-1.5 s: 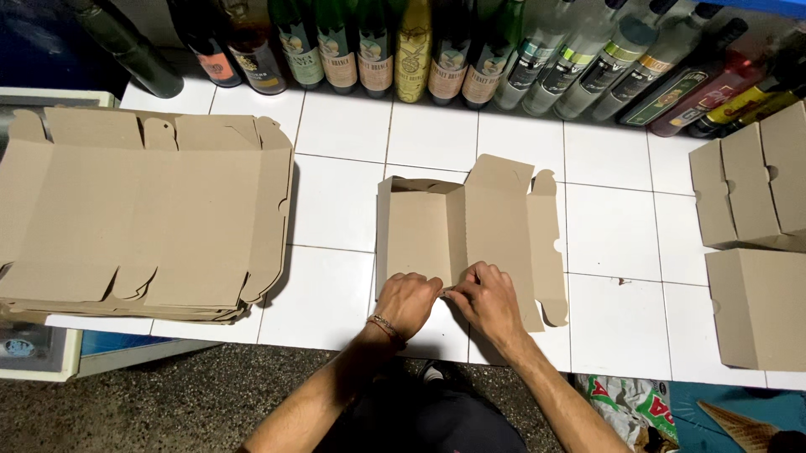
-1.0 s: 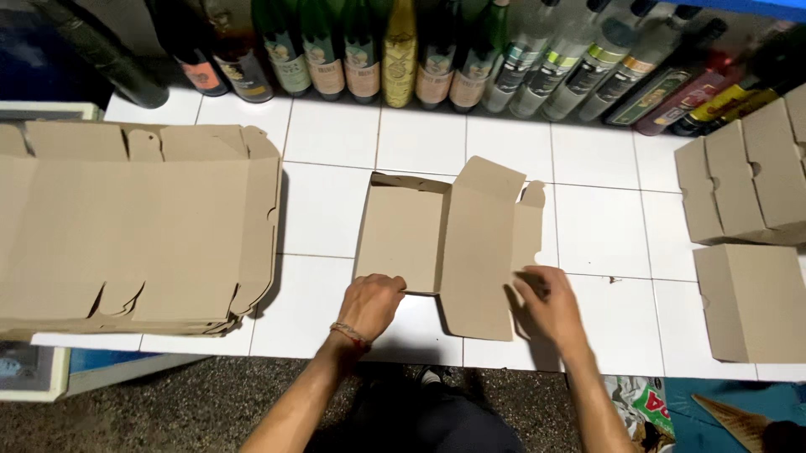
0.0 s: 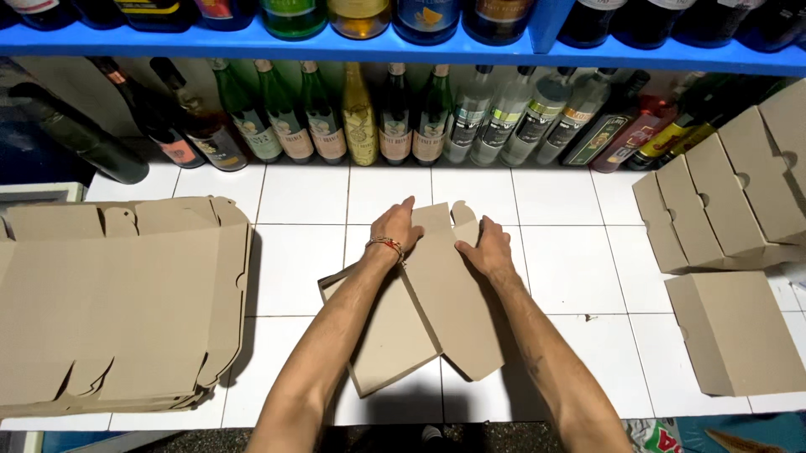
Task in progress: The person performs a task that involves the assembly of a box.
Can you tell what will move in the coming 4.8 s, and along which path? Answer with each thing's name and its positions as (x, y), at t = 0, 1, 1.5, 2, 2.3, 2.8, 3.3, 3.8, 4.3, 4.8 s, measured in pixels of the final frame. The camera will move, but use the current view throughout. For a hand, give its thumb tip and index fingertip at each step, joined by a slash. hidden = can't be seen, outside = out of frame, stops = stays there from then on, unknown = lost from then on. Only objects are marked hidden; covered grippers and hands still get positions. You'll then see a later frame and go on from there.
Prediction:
brown cardboard box: (413, 296) (409, 287) (402, 289) (401, 300) (396, 297) (389, 295) (383, 290) (383, 301) (387, 297) (391, 295)
left hand: (421, 227)/(411, 197) (433, 234)/(440, 234) (439, 237)/(446, 239) (433, 233)/(443, 231) (434, 273)/(443, 248) (430, 377)/(435, 371) (420, 344)/(423, 343) (418, 332)/(415, 340) (435, 339)/(439, 342) (438, 341)/(441, 343)
right hand: (457, 242)/(485, 218) (494, 235)/(492, 229) (487, 246)/(481, 240) (482, 243)/(475, 236) (493, 252)/(483, 238) (491, 367)/(462, 345) (473, 359)/(470, 355) (492, 335)/(491, 335) (478, 334)/(476, 330) (476, 337)/(474, 334)

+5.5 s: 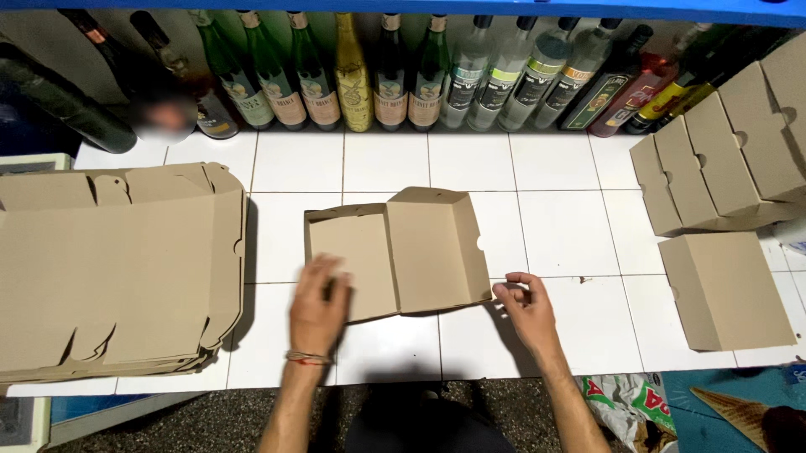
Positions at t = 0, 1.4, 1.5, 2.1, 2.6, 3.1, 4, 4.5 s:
brown cardboard box: (395, 254) (467, 276) (465, 277) (475, 274) (462, 272) (471, 278) (457, 275) (463, 278)
left hand: (347, 280)/(340, 263) (397, 255)/(379, 223) (409, 258)/(393, 220) (396, 253)/(413, 230) (427, 263)/(403, 257) (419, 263)/(408, 260) (404, 285)/(398, 283) (411, 297)/(411, 280)
right hand: (495, 288)/(506, 283) (493, 322)/(573, 260) (501, 326)/(550, 269) (532, 312)/(543, 278) (503, 293)/(522, 300) (535, 287)/(528, 300) (516, 308)/(514, 309) (510, 303)/(507, 305)

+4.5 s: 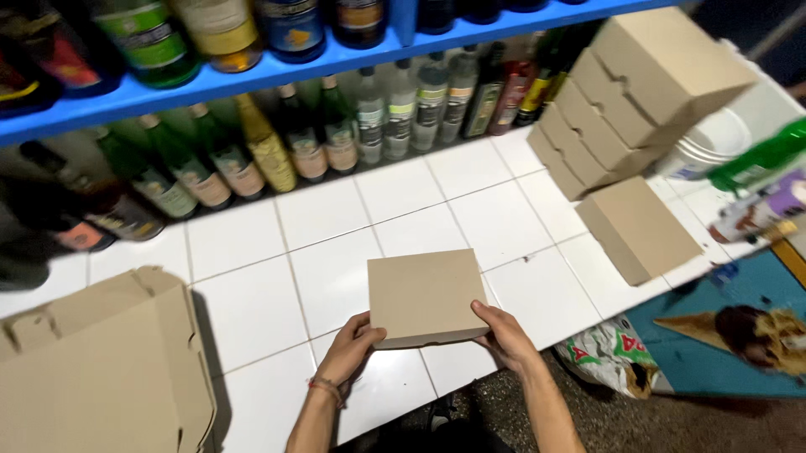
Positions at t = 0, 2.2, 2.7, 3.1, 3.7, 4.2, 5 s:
brown cardboard box: (426, 297) (664, 213) stops
brown cardboard box blank: (91, 377) (91, 377) (91, 377) (91, 377) (91, 377) (55, 415) (73, 400)

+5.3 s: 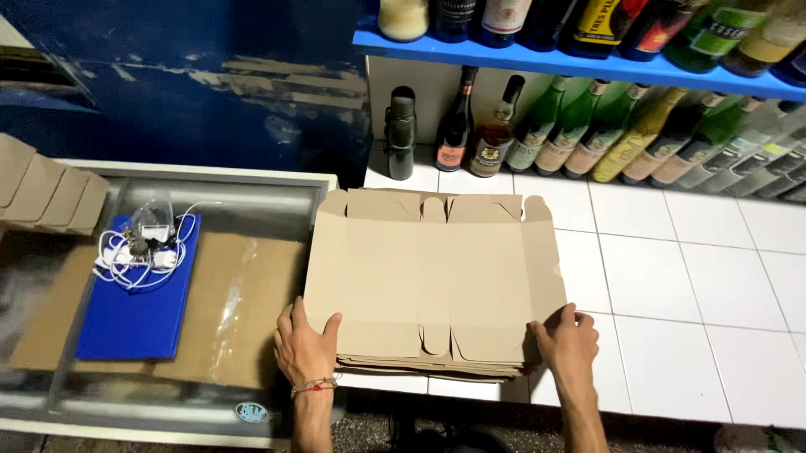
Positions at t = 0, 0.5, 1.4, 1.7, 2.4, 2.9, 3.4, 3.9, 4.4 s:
brown cardboard box blank: (435, 274) (448, 267) (670, 328) (777, 362) (790, 340) (781, 338) (754, 331) (769, 331) (790, 331)
left hand: (338, 318)/(298, 299) (332, 313)/(333, 306) (559, 323)/(552, 313) (700, 353)/(689, 348) (699, 350)/(668, 303) (720, 286)/(682, 282) (697, 264)/(670, 263) (680, 260)/(667, 258) (719, 269)/(713, 268)
right hand: (533, 322)/(568, 309) (570, 306)/(574, 308) (799, 427)/(803, 429) outside outside outside outside (719, 258)/(720, 248) (716, 275)/(717, 271)

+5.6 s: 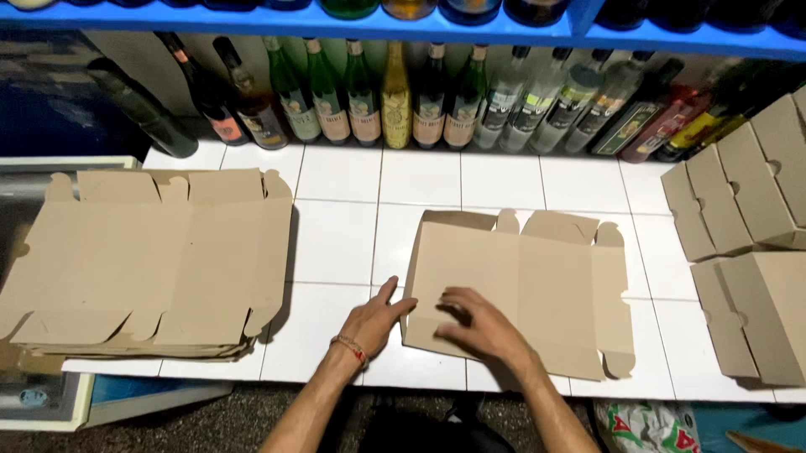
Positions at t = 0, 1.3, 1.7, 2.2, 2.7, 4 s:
brown cardboard box blank: (514, 292) (515, 288) (516, 287) (509, 283) (502, 283) (498, 265)
left hand: (386, 316)/(413, 305) (418, 295)/(410, 298) (424, 296)/(419, 299) (418, 295)/(412, 291) (435, 318)/(438, 298) (448, 293)/(445, 299)
right hand: (438, 334)/(442, 304) (448, 292)/(447, 298) (444, 290)/(443, 297) (452, 294)/(449, 296) (484, 358)/(482, 330) (460, 301)/(463, 299)

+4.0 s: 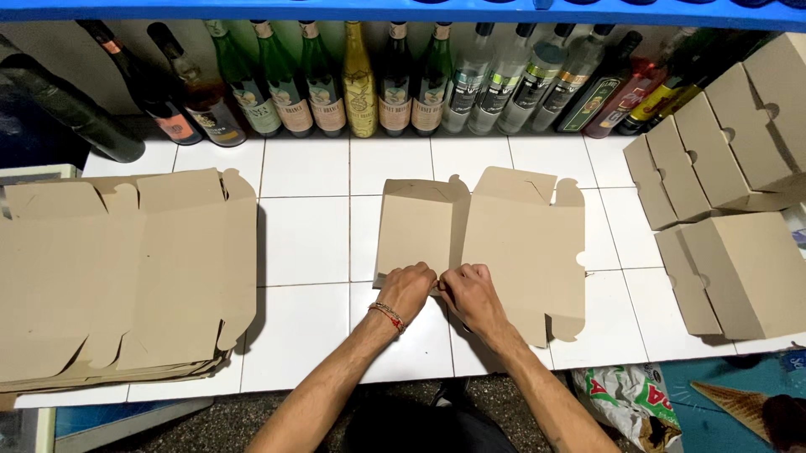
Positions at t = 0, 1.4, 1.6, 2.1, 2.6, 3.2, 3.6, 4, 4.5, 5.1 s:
brown cardboard box blank: (479, 249) (468, 256) (469, 257) (471, 264) (467, 262) (452, 261) (461, 260) (471, 259) (469, 256) (464, 249)
left hand: (431, 281)/(429, 288) (423, 189)/(432, 177) (424, 185)/(430, 187) (426, 189)/(433, 194) (427, 189)/(433, 192) (396, 203)/(402, 205) (405, 206)/(412, 200) (462, 214)/(439, 185) (460, 183)/(468, 170) (460, 187)/(469, 182)
right hand: (444, 289)/(446, 287) (465, 192)/(466, 184) (468, 191)/(468, 188) (466, 198)/(457, 192) (460, 199)/(449, 197) (493, 213)/(486, 199) (544, 226)/(566, 211) (531, 204)/(538, 191) (541, 181)/(537, 173) (539, 162)/(532, 159)

